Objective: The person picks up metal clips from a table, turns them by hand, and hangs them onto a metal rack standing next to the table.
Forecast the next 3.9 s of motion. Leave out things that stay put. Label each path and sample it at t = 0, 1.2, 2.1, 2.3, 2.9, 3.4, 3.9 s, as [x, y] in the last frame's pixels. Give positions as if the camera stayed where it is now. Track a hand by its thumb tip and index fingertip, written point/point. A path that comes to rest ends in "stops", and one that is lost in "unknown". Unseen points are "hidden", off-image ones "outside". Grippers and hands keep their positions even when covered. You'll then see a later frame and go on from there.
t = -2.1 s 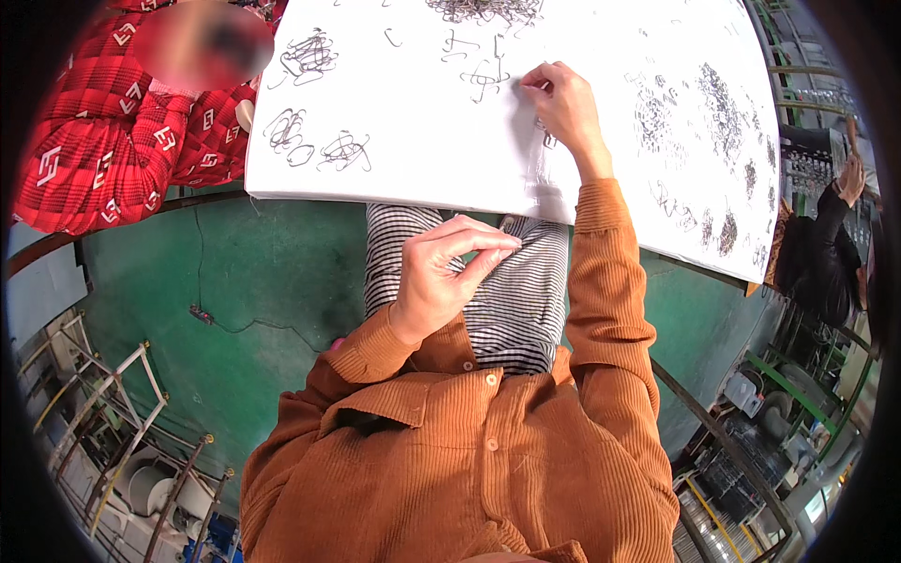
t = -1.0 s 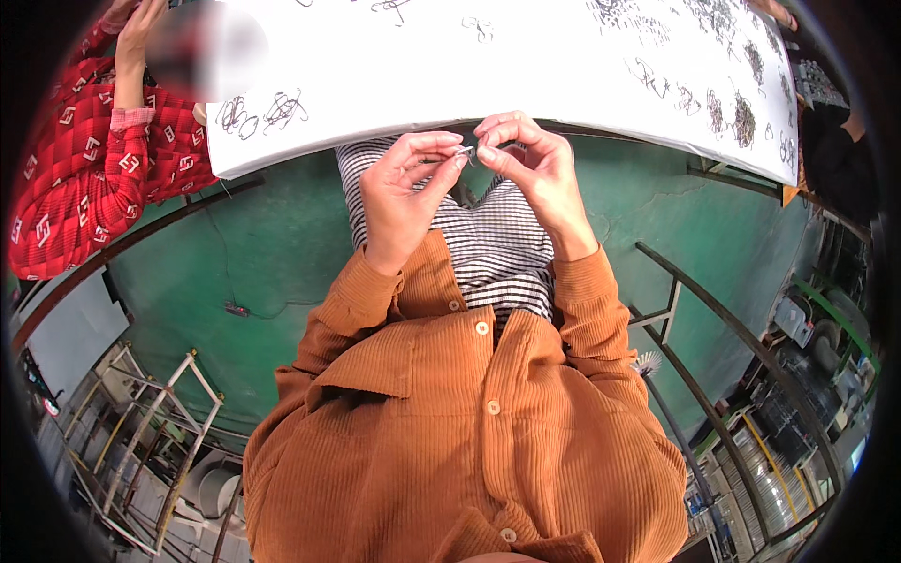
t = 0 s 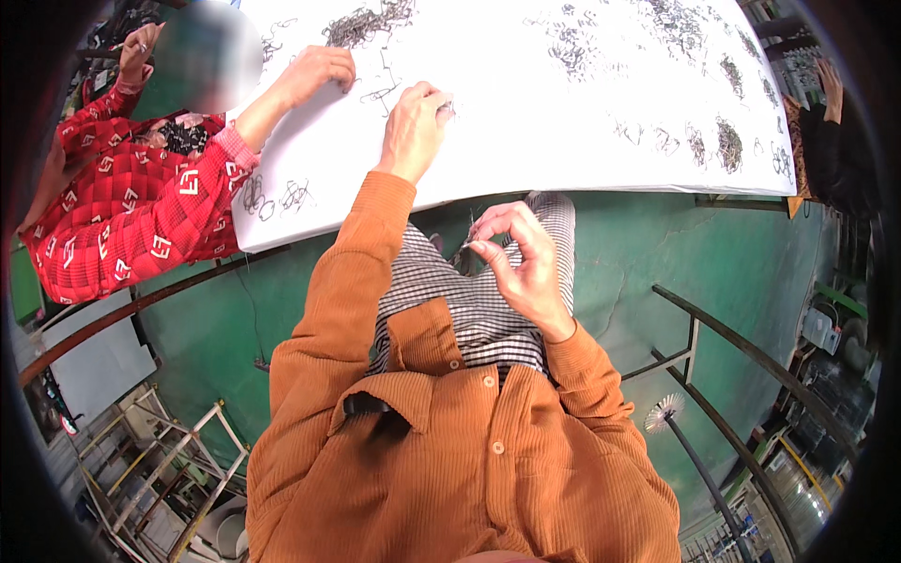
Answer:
chain of metal clips and wire hooks: [466, 248] [468, 227] [458, 220] [442, 216] [401, 232] [413, 275] [435, 275]
small metal clip: [448, 108] [467, 220] hidden hidden hidden hidden hidden
left hand: [445, 109]/[451, 97] [454, 224]/[456, 209] [443, 226]/[445, 220] [433, 220]/[433, 213] [396, 241]/[386, 225] [407, 278]/[398, 264] [430, 142]/[447, 131]
right hand: [476, 244]/[485, 238] [474, 232]/[481, 226] [402, 76]/[402, 76] [412, 60]/[400, 48] [411, 235]/[413, 229] [407, 277]/[416, 273] [441, 277]/[451, 274]

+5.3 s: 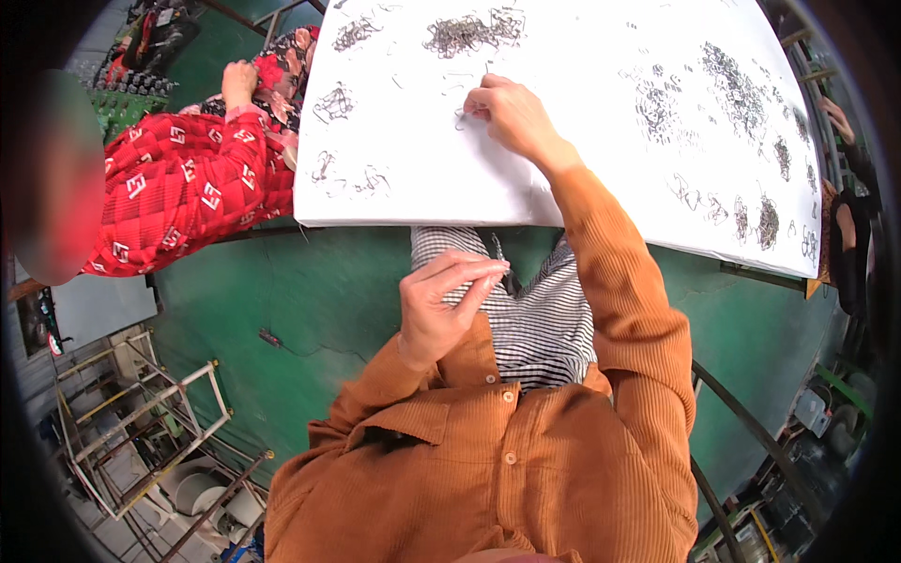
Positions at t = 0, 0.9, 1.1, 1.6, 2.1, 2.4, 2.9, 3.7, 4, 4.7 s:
chain of metal clips and wire hooks: [507, 269] [539, 256] [553, 253] [573, 270] [558, 266] [551, 245] [537, 221] [544, 249] [549, 267] [583, 254]
bent wire hook: [463, 115] [575, 220] [569, 255] hidden hidden hidden hidden hidden hidden hidden
left hand: [489, 273]/[498, 265] [522, 261]/[530, 247] [536, 257]/[541, 235] [546, 245]/[557, 231] [555, 160]/[547, 148] [544, 211]/[555, 198] [532, 217]/[542, 200] [528, 261]/[537, 254] [539, 262]/[550, 258] [573, 257]/[581, 234]
right hand: [481, 113]/[477, 113] [582, 223]/[579, 218] [573, 259]/[576, 258] [582, 268]/[591, 269] [568, 267]/[575, 265] [560, 247]/[566, 244] [544, 228]/[549, 223] [468, 74]/[474, 69] [466, 74]/[464, 72] [594, 260]/[600, 256]

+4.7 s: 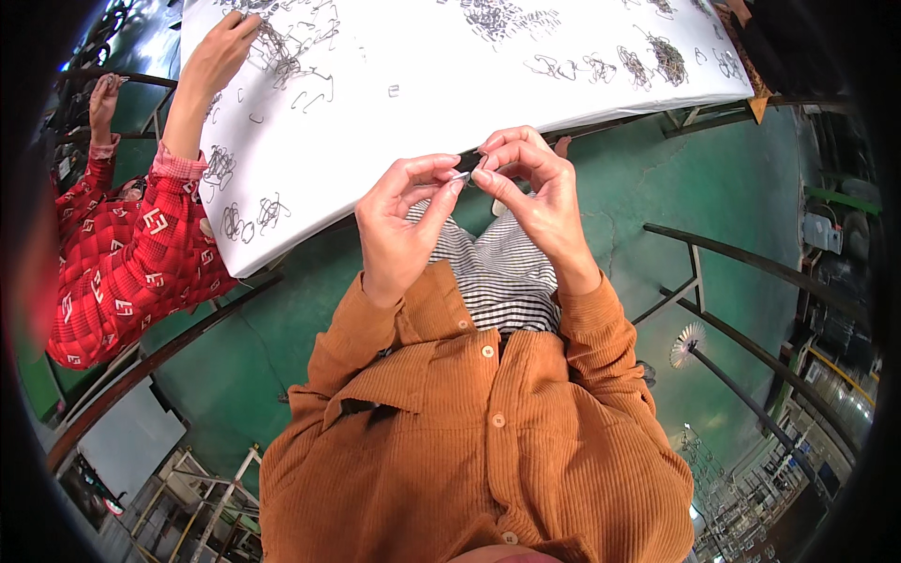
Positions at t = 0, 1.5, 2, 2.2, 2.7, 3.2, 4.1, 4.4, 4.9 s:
chain of metal clips and wire hooks: [462, 177] hidden hidden hidden [739, 356] [728, 426] [678, 543] [679, 548] [677, 540]
left hand: [453, 186]/[448, 159] [507, 136]/[517, 120] [596, 132]/[601, 109] [587, 124]/[599, 98] [583, 126]/[621, 109] [535, 119]/[590, 91] [532, 105]/[591, 87] [530, 106]/[590, 88] [525, 100]/[583, 81]

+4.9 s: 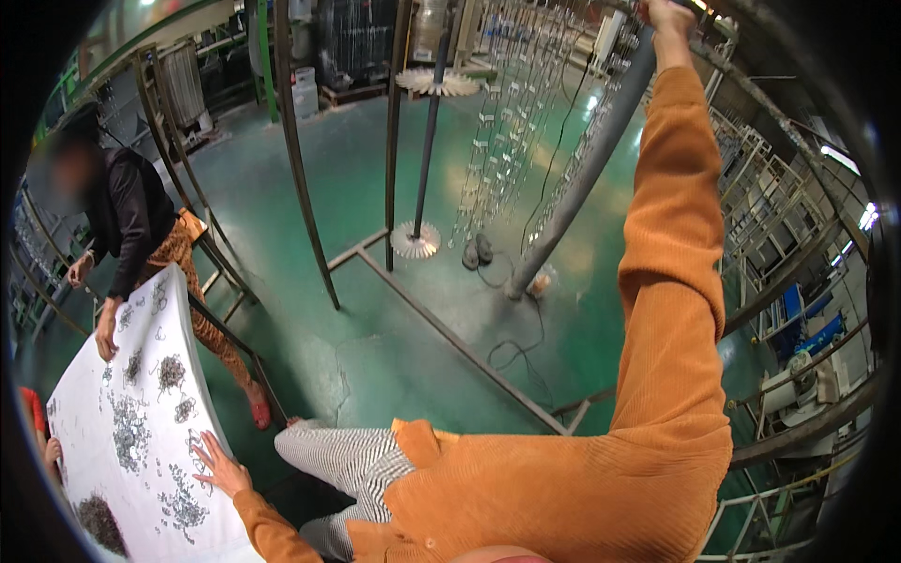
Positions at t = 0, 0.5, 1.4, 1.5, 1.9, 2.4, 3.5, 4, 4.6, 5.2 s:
chain of metal clips and wire hooks: [580, 155] [559, 188] [559, 188] [559, 188] [559, 188] [559, 188] hidden hidden hidden hidden
right hand: outside [674, 43]/[677, 40] [523, 254]/[525, 253] [517, 255]/[519, 253] [511, 258]/[513, 255] [526, 256]/[528, 253] [242, 462]/[237, 468] [215, 483]/[211, 493] [310, 562]/outside [278, 511]/[271, 515]

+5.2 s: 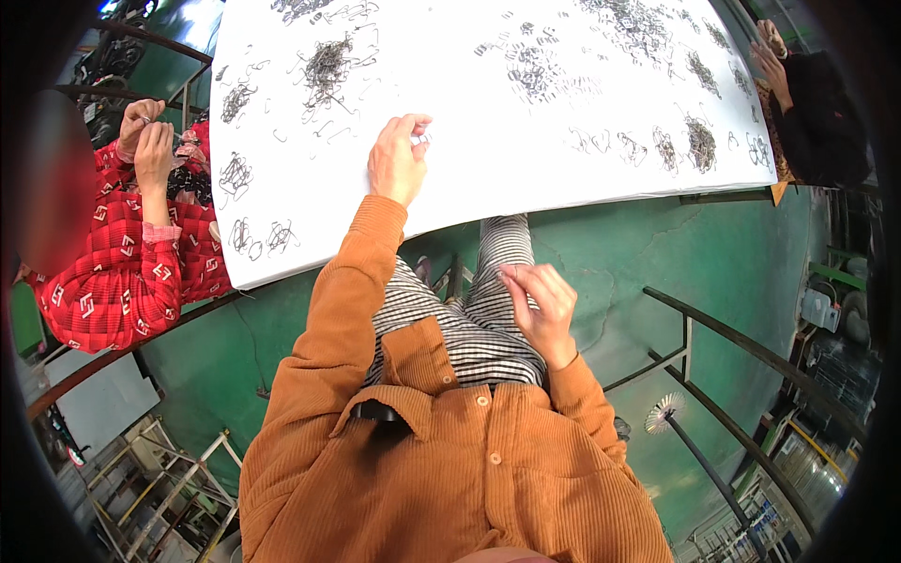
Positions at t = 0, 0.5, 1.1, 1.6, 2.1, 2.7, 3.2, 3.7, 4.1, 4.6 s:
chain of metal clips and wire hooks: hidden [408, 160] [355, 172] [327, 172] [424, 147] [499, 164] [477, 134] [365, 177] [271, 253] [294, 271]
small metal clip: [424, 139] [402, 152] [346, 170] [313, 171] [418, 142] hidden hidden hidden hidden hidden
small metal clip: hidden hidden hidden hidden hidden [482, 51] [468, 95] [354, 171] [263, 252] [291, 269]
left hand: [425, 142]/[426, 129] [403, 159]/[402, 139] [346, 180]/[340, 165] [319, 180]/[311, 161] [414, 151]/[404, 125] [480, 52]/[483, 42] [458, 96]/[460, 86] [343, 181]/[341, 166] [258, 263]/[250, 252] [278, 274]/[275, 259]
right hand: [509, 277]/[509, 270] [421, 168]/[419, 163] [376, 166]/[369, 157] [412, 108]/[409, 105] [436, 139]/[438, 137] [505, 163]/[514, 160] [484, 131]/[493, 131] [433, 123]/[433, 109] [380, 123]/[382, 122] [467, 142]/[466, 129]

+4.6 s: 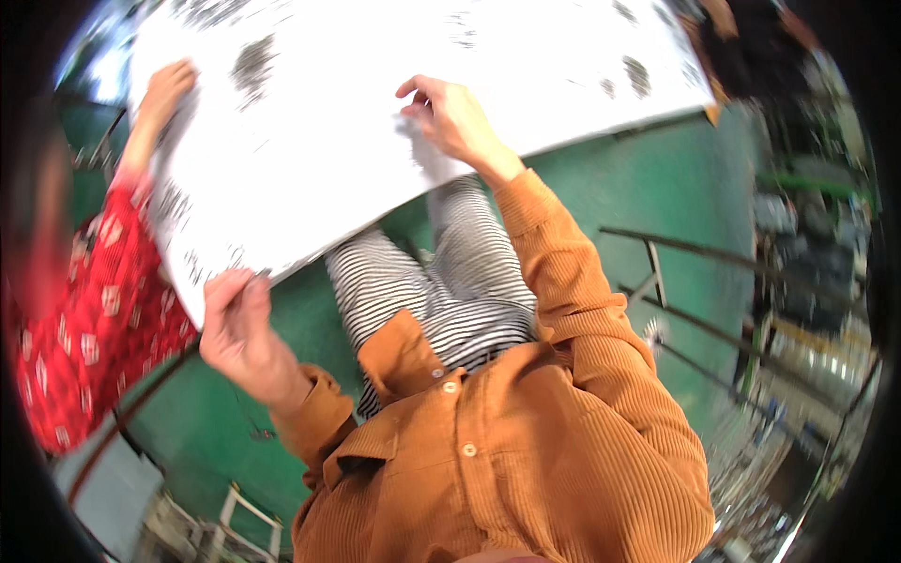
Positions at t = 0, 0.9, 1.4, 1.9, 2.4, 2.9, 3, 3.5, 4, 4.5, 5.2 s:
chain of metal clips and wire hooks: [265, 276] [317, 271] [342, 271] [404, 257] [426, 243] [427, 231] [430, 230] [428, 232] [446, 241] [445, 237] [441, 262]
small metal clip: [262, 274] [294, 280] [309, 284] [401, 258] [429, 242] [427, 230] [430, 228] [425, 229] hidden hidden hidden
bent wire hook: hidden hidden hidden [320, 77] [322, 101] [379, 141] [428, 182] [445, 226] hidden hidden hidden
small metal clip: hidden hidden hidden hidden hidden hidden hidden hidden hidden [456, 76] [423, 183]
left hand: [248, 285]/[242, 269] [279, 295]/[276, 271] [294, 289]/[292, 277] [400, 273]/[388, 263] [426, 249]/[419, 241] [424, 238]/[420, 230] [426, 239]/[424, 231] [420, 239]/[413, 228] [403, 204]/[404, 198] [462, 80]/[458, 72] [418, 194]/[421, 180]
right hand: [411, 110]/[407, 97] [603, 95]/[603, 93] [617, 81]/[611, 74] [368, 78]/[352, 70] [339, 87]/[336, 87] [390, 140]/[389, 140] [431, 167]/[430, 168] [442, 234]/[445, 228] [452, 234]/[456, 228] [451, 237]/[456, 229] [445, 242]/[446, 240]

